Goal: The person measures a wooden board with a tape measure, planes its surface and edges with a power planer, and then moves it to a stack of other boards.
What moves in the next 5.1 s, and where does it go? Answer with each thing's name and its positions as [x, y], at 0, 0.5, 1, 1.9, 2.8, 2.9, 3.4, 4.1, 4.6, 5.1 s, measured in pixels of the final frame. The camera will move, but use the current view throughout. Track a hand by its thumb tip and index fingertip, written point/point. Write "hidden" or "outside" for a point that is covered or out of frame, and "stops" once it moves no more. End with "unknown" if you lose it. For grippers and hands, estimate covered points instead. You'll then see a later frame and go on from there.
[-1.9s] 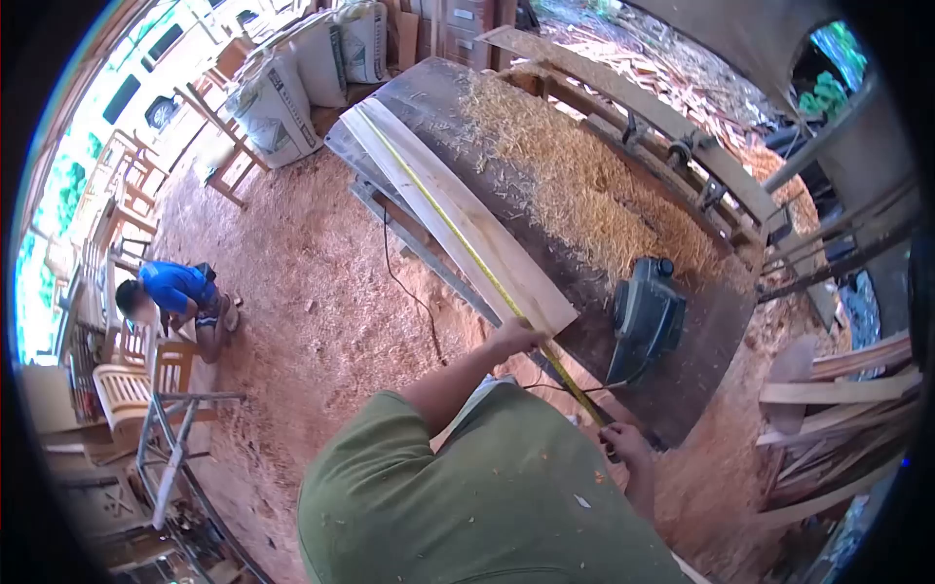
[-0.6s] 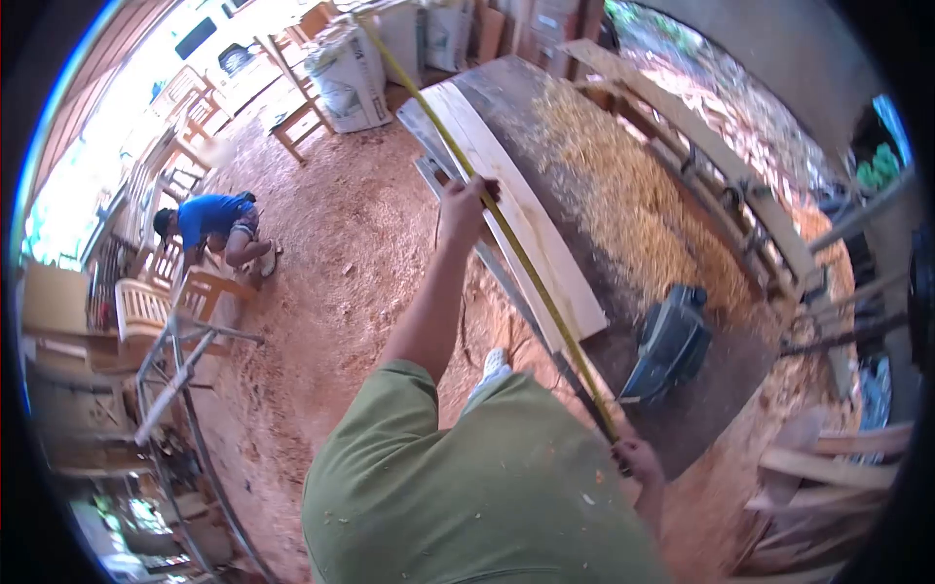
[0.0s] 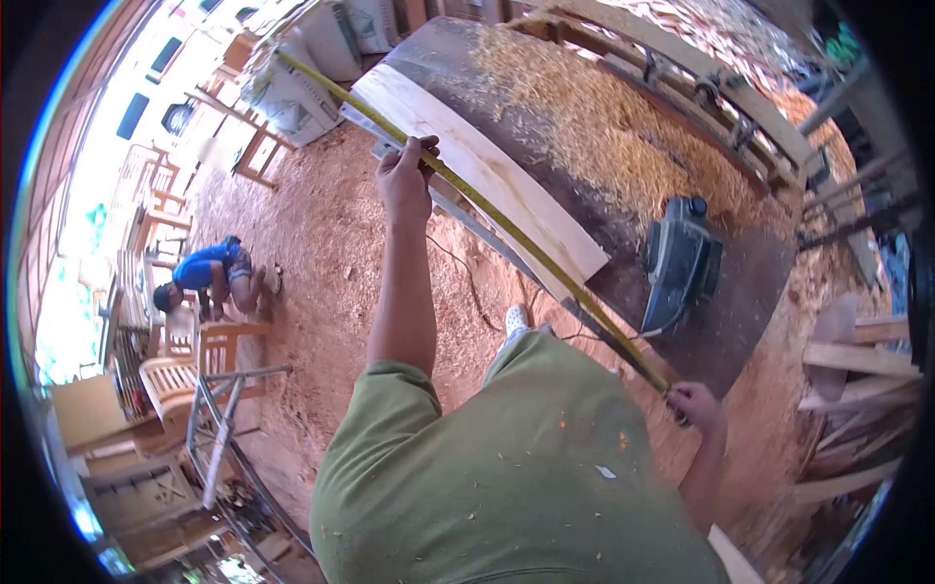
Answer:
yellow tape measure: [676, 403] [767, 362] [776, 377] [696, 431] [693, 453] [693, 454] [696, 448] [687, 438] [706, 409] [709, 421]
left hand: [410, 139]/[420, 143] [532, 259]/[535, 253] [526, 251]/[546, 240] [623, 298]/[618, 286] [582, 246]/[581, 243] [583, 246]/[583, 243] [602, 260]/[597, 262] [631, 296]/[629, 297] [536, 206]/[531, 205] unknown
right hand: [670, 398]/[668, 402] [740, 365]/[752, 350] [746, 380]/[759, 366] [693, 403]/[689, 403] [689, 426]/[676, 423] [688, 427]/[676, 424] [689, 425]/[677, 422] [684, 411]/[672, 410] [676, 414]/[686, 400] [691, 418]/[704, 395]

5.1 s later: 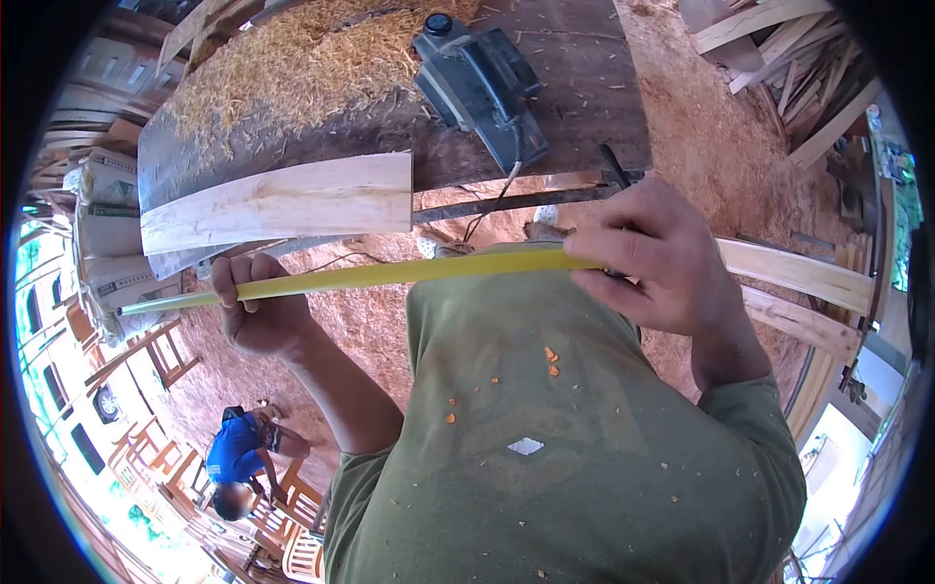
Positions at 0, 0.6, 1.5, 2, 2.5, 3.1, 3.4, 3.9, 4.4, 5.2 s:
yellow tape measure: [621, 260] [598, 245] [542, 236] [584, 277] [604, 254] [644, 240] [640, 255] hidden hidden hidden
right hand: [595, 271]/[581, 240] [568, 276]/[534, 262] [527, 260]/[494, 247] [571, 236]/[567, 234] [606, 226]/[608, 230] [639, 238]/[622, 211] [639, 273]/[635, 244] [643, 231]/[634, 219] [592, 206]/[593, 210] [466, 39]/[460, 64]

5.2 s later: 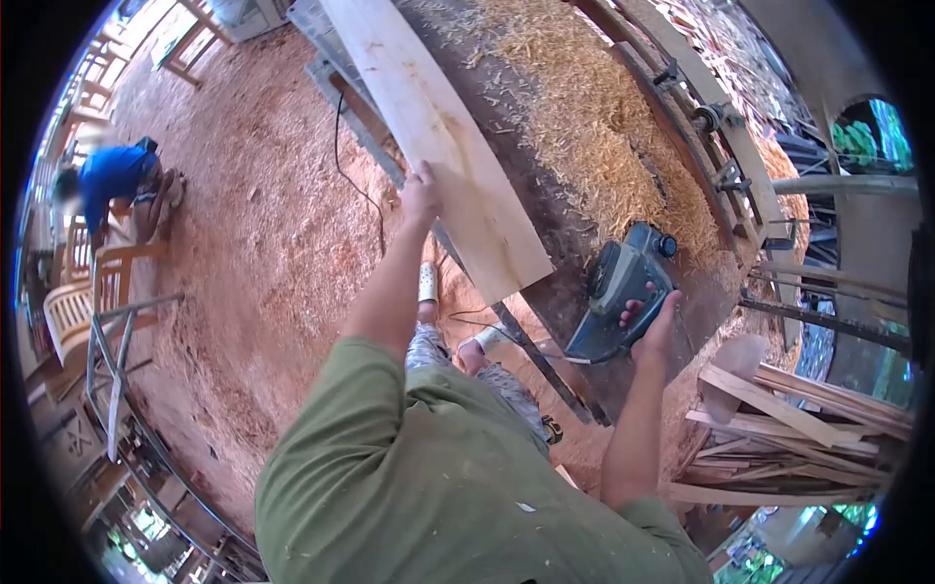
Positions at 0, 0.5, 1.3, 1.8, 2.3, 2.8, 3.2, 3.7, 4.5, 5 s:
dark teal power planer: [625, 292] [573, 339] [454, 135] [449, 130] [569, 329] [510, 217] [421, 76] [431, 89] [569, 359] [533, 358]
pale wooden board with brown streak: [446, 146] [450, 169] [408, 112] [437, 185] [457, 166] [425, 128] [431, 160] [426, 159] [465, 170] [463, 183]
left hand: [424, 161]/[429, 177] [398, 164]/[421, 177] [407, 172]/[434, 185] [369, 176]/[406, 191] [393, 158]/[414, 174] [399, 155]/[424, 173] [399, 158]/[425, 181] [400, 158]/[426, 175] [593, 308]/[582, 312] [440, 77]/[416, 69]
right hand: [673, 289]/[649, 287] [609, 357]/[589, 368] [453, 90]/[451, 124] [453, 84]/[448, 112] [593, 351]/[581, 359] [525, 202]/[519, 226] [409, 31]/[413, 62] [436, 49]/[433, 77] [594, 382]/[581, 389] [555, 399]/[552, 396]

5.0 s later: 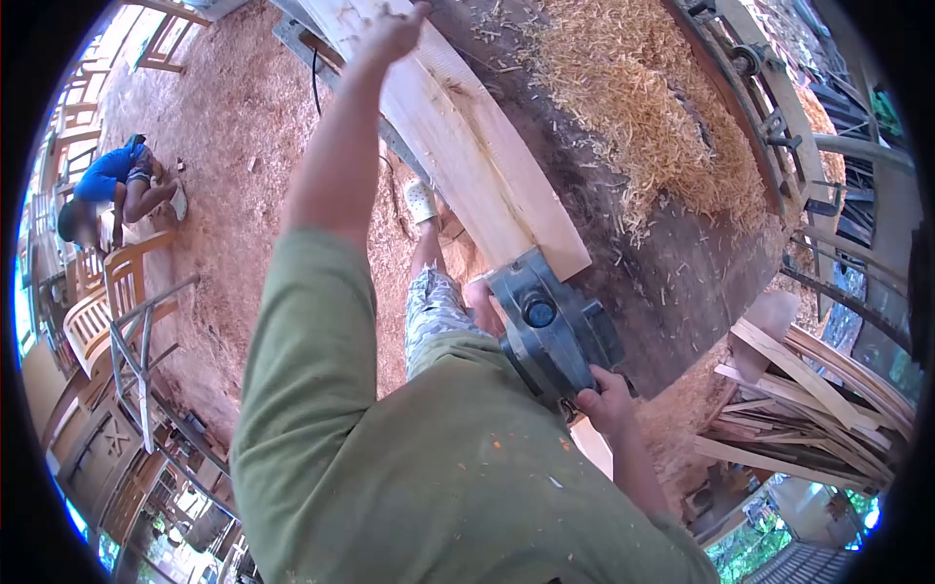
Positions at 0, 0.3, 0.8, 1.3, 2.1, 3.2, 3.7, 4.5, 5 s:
dark teal power planer: [555, 333] [535, 304] [440, 171] [330, 26] outside outside outside [335, 14] [568, 273]
pale wooden board with brown streak: [467, 131] [459, 129] [412, 70] [345, 73] [379, 39] [337, 24] [339, 6] outside [421, 79]
left hand: [425, 15]/[397, 10] [403, 19]/[390, 23] [411, 10]/[386, 24] [442, 201]/[445, 196] [490, 248]/[494, 232] [465, 207]/[461, 233] [483, 234]/[482, 261] [318, 199]/[310, 217] [352, 69]/[385, 82]
right hand: [576, 395]/[574, 383] [553, 370]/[555, 365] [452, 187]/[456, 212] outside/[339, 32] outside outside outside outside/[342, 23] [607, 325]/[596, 336]

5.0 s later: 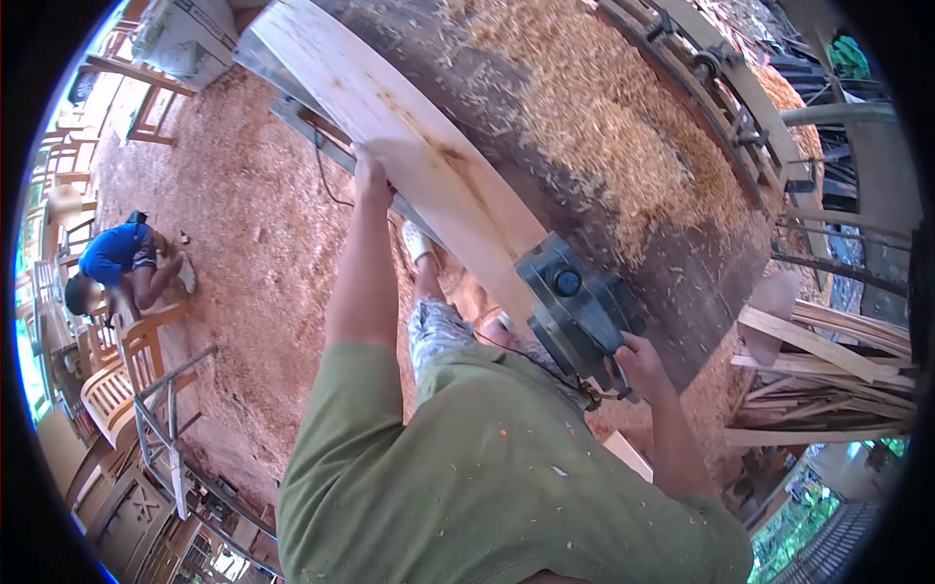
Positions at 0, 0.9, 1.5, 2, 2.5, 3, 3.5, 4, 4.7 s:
dark teal power planer: [580, 311] [435, 144] [384, 97] [558, 286] [600, 347] [516, 262] [349, 86] [288, 18] [284, 2]
pale wooden board with brown streak: [424, 153] [386, 134] [430, 179] [439, 162] [457, 183] [411, 142] [400, 160] [384, 107] [394, 110]
left hand: [354, 144]/[385, 153] [357, 150]/[390, 151] [357, 151]/[387, 152] [355, 144]/[390, 143] [380, 103]/[362, 106] [373, 106]/[357, 104] [386, 184]/[394, 190] [399, 181]/[400, 179] [407, 195]/[410, 199]
right hand: [620, 350]/[612, 359] [443, 123]/[453, 158] [381, 65]/[391, 92] [590, 303]/[583, 317] [626, 389]/[621, 393] [539, 283]/[547, 304] [342, 54]/[359, 86] outside/[288, 4] outside

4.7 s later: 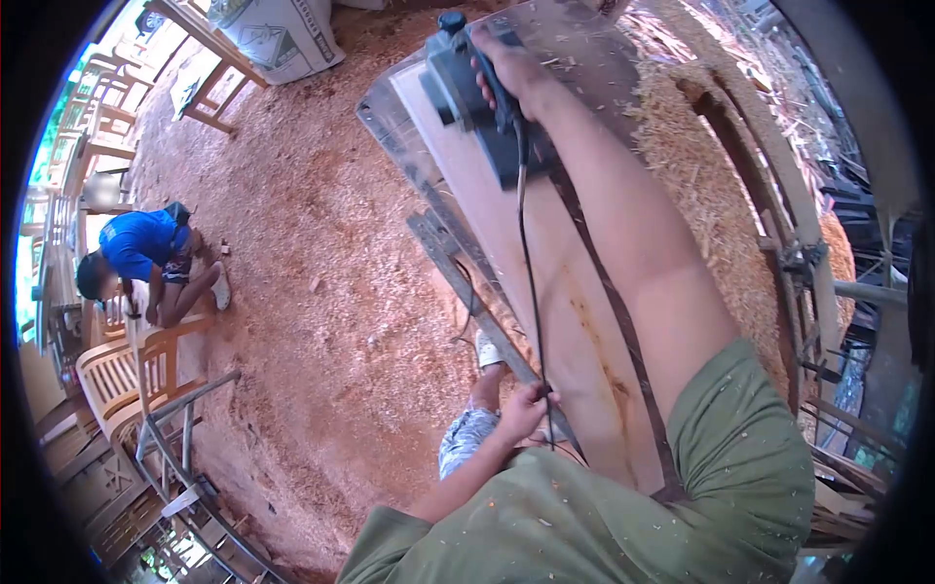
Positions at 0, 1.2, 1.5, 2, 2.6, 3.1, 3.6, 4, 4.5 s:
dark teal power planer: [482, 91] [662, 531] [659, 538] [644, 522] [625, 478] [577, 400] [496, 254] [423, 140] [390, 85]
pale wooden board with brown streak: [552, 277] [597, 377] [601, 381] [587, 356] [581, 361] [584, 454] [566, 339] [546, 280] [538, 247]
left hand: [556, 397]/[553, 394] [568, 382]/[555, 382] [593, 385]/[561, 360] [551, 295]/[523, 250] [575, 325]/[551, 302] [520, 402]/[517, 388] [629, 435]/[633, 413] [629, 438]/[620, 430] [631, 440]/[634, 420]
right hand: [476, 34]/[475, 68] [673, 553]/[667, 558] [663, 567]/[659, 566] [653, 553]/[650, 547] [629, 491]/[624, 497] [590, 381]/[581, 400] [492, 197]/[500, 237] [402, 68]/[419, 108] [354, 16]/[378, 47]

